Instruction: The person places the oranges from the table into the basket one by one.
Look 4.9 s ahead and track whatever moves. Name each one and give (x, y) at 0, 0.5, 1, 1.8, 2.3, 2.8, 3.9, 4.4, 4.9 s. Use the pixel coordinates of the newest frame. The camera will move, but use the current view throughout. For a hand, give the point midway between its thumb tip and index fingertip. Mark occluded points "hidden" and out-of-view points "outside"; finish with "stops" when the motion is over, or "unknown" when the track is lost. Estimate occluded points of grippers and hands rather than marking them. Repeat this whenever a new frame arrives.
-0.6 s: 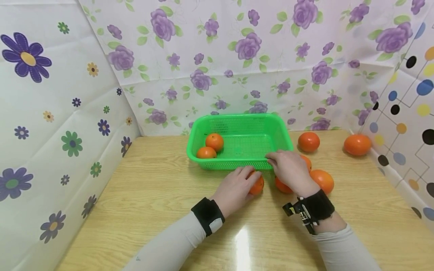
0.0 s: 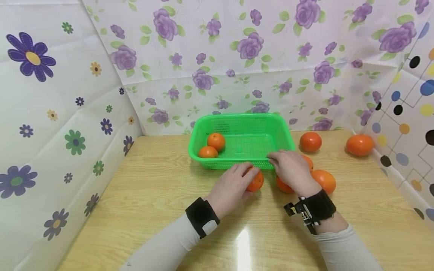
orange: (254, 181) (252, 173) (249, 168) (238, 151) (232, 142) (231, 136) (234, 142) stops
left hand: (254, 180) (251, 174) (248, 168) (237, 151) (231, 142) (230, 134) (236, 139) (238, 142) (238, 143)

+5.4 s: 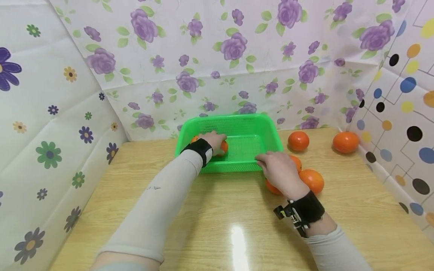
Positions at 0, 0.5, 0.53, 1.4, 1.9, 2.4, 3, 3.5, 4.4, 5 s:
left hand: (223, 145) (221, 145) (221, 145) (220, 144) (220, 144) (220, 144) (222, 143) (223, 141) (219, 139) (213, 139)

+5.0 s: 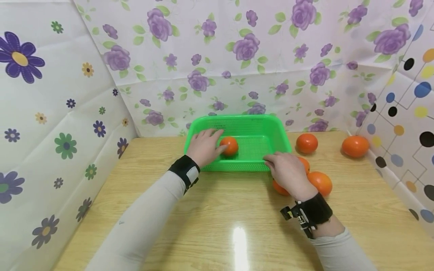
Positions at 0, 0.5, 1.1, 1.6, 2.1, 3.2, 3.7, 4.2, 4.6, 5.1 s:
left hand: (223, 138) (218, 142) (213, 150) (210, 154) (207, 158) (204, 164) stops
right hand: (261, 161) (261, 160) (261, 160) (261, 160) (261, 160) (261, 161) (262, 160) (269, 161) (277, 173) (274, 180)

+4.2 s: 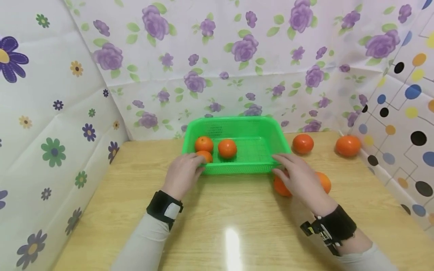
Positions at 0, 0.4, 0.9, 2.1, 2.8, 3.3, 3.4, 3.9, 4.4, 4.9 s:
orange: (283, 185) (283, 185) (283, 183) (284, 183) (284, 183) (282, 182) (283, 182) (277, 181) (271, 175) (257, 164)
right hand: (269, 162) (278, 174) (275, 181) (273, 183) (273, 184) (273, 182) (273, 182) (269, 181) (263, 176) (249, 166)

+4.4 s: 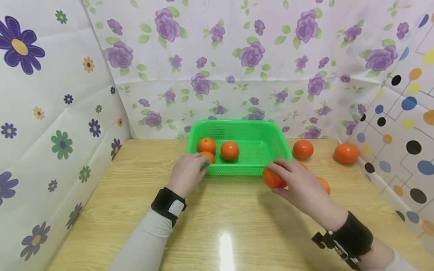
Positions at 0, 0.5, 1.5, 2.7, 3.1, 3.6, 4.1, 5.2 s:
orange: (274, 177) (261, 166) (238, 153) (226, 153) (226, 154) (225, 157) (224, 159) (224, 160)
right hand: (266, 177) (253, 167) (231, 152) (219, 151) stops

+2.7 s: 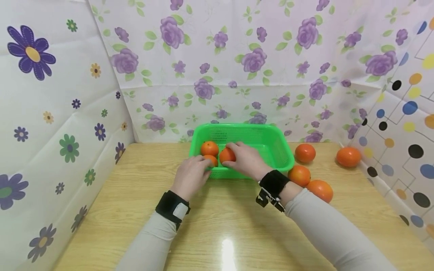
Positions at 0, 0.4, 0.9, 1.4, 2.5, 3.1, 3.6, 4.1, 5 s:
right hand: (222, 155) (221, 156) (221, 156) (220, 158) (221, 158) (225, 154) (229, 155) (232, 157) (251, 161)

